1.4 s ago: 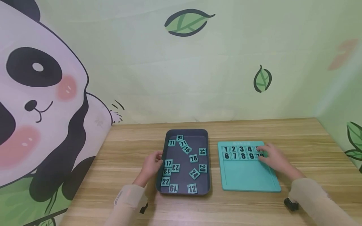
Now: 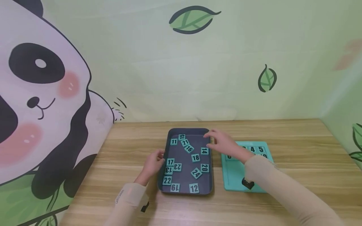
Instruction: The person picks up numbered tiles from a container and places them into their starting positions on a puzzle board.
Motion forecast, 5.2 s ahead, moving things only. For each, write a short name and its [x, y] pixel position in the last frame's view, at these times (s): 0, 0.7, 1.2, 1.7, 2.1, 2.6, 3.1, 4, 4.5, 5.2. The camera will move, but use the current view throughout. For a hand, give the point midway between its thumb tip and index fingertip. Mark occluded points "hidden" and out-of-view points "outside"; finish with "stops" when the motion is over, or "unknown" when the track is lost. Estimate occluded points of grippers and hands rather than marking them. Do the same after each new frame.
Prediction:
teal number tile 11: [174, 141] [174, 141] [174, 141] [176, 147] [176, 148] [177, 151] [180, 151] [220, 156] [230, 163] [230, 164]
right hand: [201, 139] [178, 137] [173, 144] [174, 148] [174, 145] [174, 147] [178, 147] [214, 153] [224, 159] [224, 160]

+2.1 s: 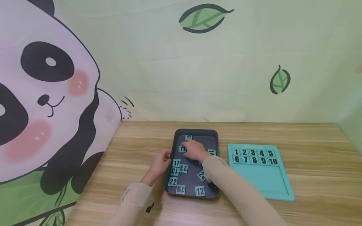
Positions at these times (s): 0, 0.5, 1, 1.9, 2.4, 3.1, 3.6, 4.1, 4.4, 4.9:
teal number tile 11: [183, 149] [183, 152] [186, 152] [227, 159] [238, 166] stops
right hand: [180, 146] [181, 148] [184, 148] [221, 155] [231, 162] [231, 163] [226, 159] [218, 154] [212, 154] [202, 155]

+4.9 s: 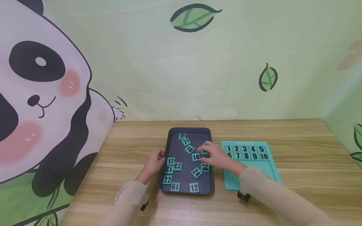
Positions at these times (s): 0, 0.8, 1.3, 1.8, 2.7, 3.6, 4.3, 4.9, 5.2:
teal number tile 12: [194, 187] [194, 187] [194, 187] [193, 184] [212, 164] [241, 162] stops
right hand: [195, 152] [187, 171] [189, 180] [188, 178] [206, 160] [234, 158] [233, 160] [227, 158] [218, 155]

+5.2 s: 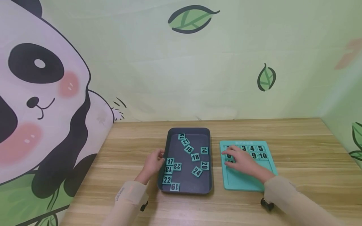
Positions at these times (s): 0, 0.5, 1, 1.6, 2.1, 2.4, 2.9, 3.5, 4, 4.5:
teal number tile 13: [169, 169] [169, 169] [169, 169] [169, 170] [180, 172] [180, 172] [181, 176] [182, 180] [185, 178] [201, 169]
right hand: [218, 155] [193, 158] [174, 168] [169, 175] [178, 169] [178, 167] [176, 171] [180, 174] [183, 172] [198, 164]

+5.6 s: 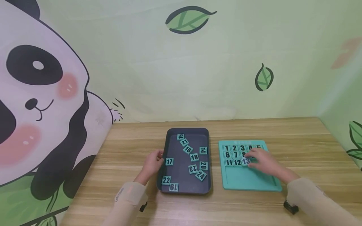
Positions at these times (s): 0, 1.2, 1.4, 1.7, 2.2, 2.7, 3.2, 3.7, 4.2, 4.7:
teal number tile 14: [203, 150] [203, 150] [203, 150] [203, 150] [204, 150] [203, 150] [201, 151] [201, 151] [208, 151] [235, 152]
right hand: [239, 157] [222, 151] [213, 149] [202, 146] [197, 148] [198, 148] [196, 147] [197, 148] [203, 148] [228, 149]

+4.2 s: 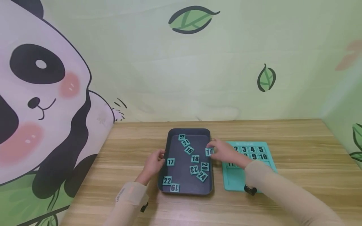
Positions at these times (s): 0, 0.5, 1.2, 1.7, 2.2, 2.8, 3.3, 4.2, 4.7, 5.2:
teal number tile 14: [209, 152] [236, 153] [257, 164] [257, 164] hidden hidden [256, 164] stops
right hand: [204, 149] [229, 150] [248, 160] [247, 160] [236, 156] [217, 151] [202, 154] [185, 169] [181, 164] [177, 143]

